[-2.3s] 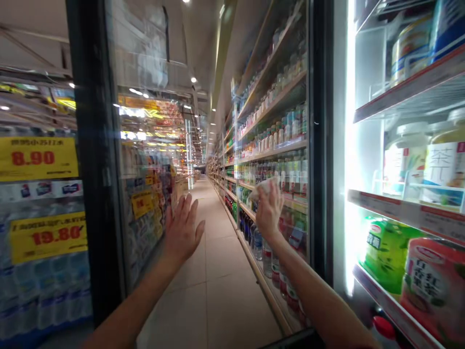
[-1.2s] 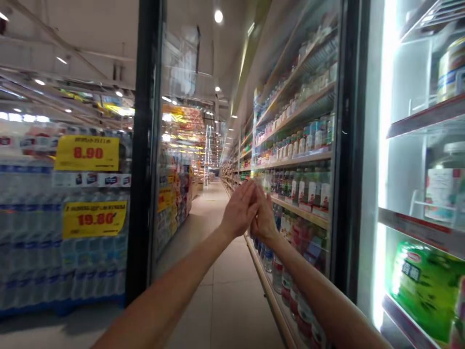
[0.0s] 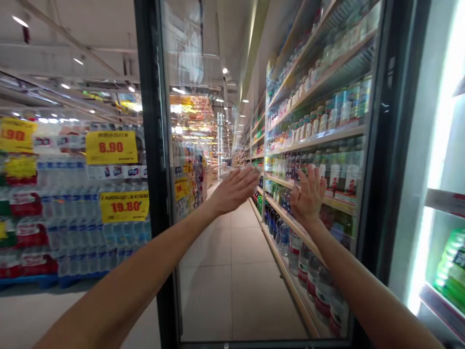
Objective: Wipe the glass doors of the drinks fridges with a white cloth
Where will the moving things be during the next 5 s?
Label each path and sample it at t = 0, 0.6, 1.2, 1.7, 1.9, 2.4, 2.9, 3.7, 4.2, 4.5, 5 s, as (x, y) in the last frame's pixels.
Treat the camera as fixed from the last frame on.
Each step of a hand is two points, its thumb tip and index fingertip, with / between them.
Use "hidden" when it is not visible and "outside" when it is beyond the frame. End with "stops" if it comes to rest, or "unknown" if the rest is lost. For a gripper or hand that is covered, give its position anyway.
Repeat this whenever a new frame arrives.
white cloth: (247, 177) (191, 152) (245, 203) (208, 178) (213, 223) (213, 246) (206, 198) (235, 183) (261, 239) (254, 191) (273, 196)
left hand: (243, 180)/(248, 167) (215, 171)/(213, 156) (240, 203)/(249, 195) (220, 200)/(225, 187) (209, 233)/(219, 225) (208, 252)/(221, 245) (215, 230)/(225, 220) (237, 212)/(248, 202) (256, 238)/(267, 238) (255, 216)/(267, 207) (269, 207)/(276, 189)
right hand: (294, 187)/(297, 170) (295, 188)/(297, 171) (295, 188)/(297, 171) (296, 188)/(297, 172) (296, 188)/(297, 172) (295, 189)/(296, 172) (295, 191)/(297, 174) (296, 195)/(296, 178) (296, 196)/(296, 178) (296, 197)/(296, 178) (285, 208)/(280, 189)

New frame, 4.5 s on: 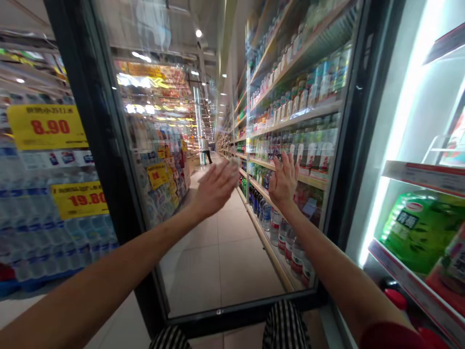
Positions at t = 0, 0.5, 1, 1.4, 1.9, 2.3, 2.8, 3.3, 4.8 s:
white cloth: (230, 172) (248, 176) (289, 149) (252, 148) (275, 137) (292, 167) (326, 187) (282, 203) (277, 222)
left hand: (232, 197)/(244, 188) (245, 188)/(251, 168) (224, 183)/(216, 152) (225, 180)/(215, 151) (226, 180)/(217, 153) (233, 193)/(229, 169) (248, 216)/(252, 198) (249, 217)/(250, 200) (227, 248)/(228, 229)
right hand: (273, 176)/(273, 157) (261, 187)/(256, 168) (282, 160)/(283, 148) (259, 160)/(254, 145) (275, 152)/(270, 137) (284, 180)/(282, 165) (302, 200)/(308, 184) (279, 218)/(278, 203) (267, 241)/(266, 224)

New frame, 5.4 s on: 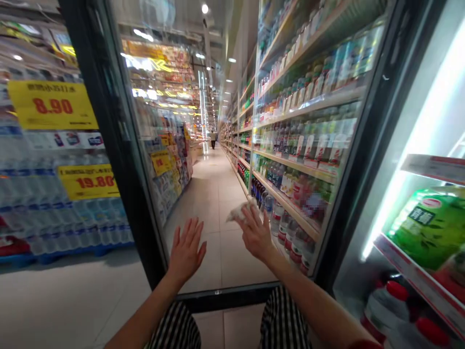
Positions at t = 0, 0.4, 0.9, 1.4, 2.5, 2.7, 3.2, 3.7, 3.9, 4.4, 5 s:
white cloth: (241, 212) (202, 213) (165, 206) (159, 196) (239, 195) (268, 150) (268, 184) (325, 167) (315, 155) (299, 129) (266, 107)
left hand: (204, 239)/(203, 222) (180, 246)/(174, 226) (161, 241)/(146, 222) (154, 219)/(137, 198) (209, 195)/(205, 173) (222, 192)/(219, 171) (241, 194)/(243, 175) (244, 181)/(247, 159) (243, 175)/(245, 152) (225, 140)/(224, 114) (200, 135)/(196, 107)
right hand: (244, 229)/(235, 216) (208, 236)/(195, 227) (172, 231)/(158, 221) (164, 203)/(150, 195) (244, 200)/(233, 187) (258, 184)/(253, 166) (271, 198)/(264, 185) (310, 181)/(312, 165) (309, 172)/(309, 155) (297, 145)/(292, 127) (268, 133)/(261, 113)

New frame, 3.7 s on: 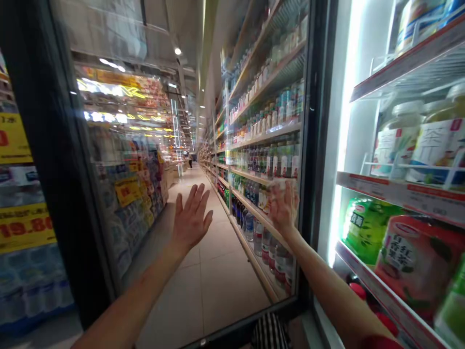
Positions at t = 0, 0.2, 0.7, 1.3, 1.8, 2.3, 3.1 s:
white cloth: (282, 188) (272, 178) (254, 159) (224, 144) (191, 139) (142, 102) (278, 97)
left hand: (210, 209)/(210, 189) (210, 203)/(208, 183) (188, 173)/(184, 151) (162, 171)/(156, 147) (139, 165)/(126, 138) (110, 163)/(92, 135) (168, 148)/(161, 123)
right hand: (273, 201)/(271, 187) (270, 193)/(267, 179) (255, 172)/(249, 158) (228, 164)/(219, 148) (194, 159)/(179, 141) (141, 140)/(123, 121) (268, 109)/(270, 93)

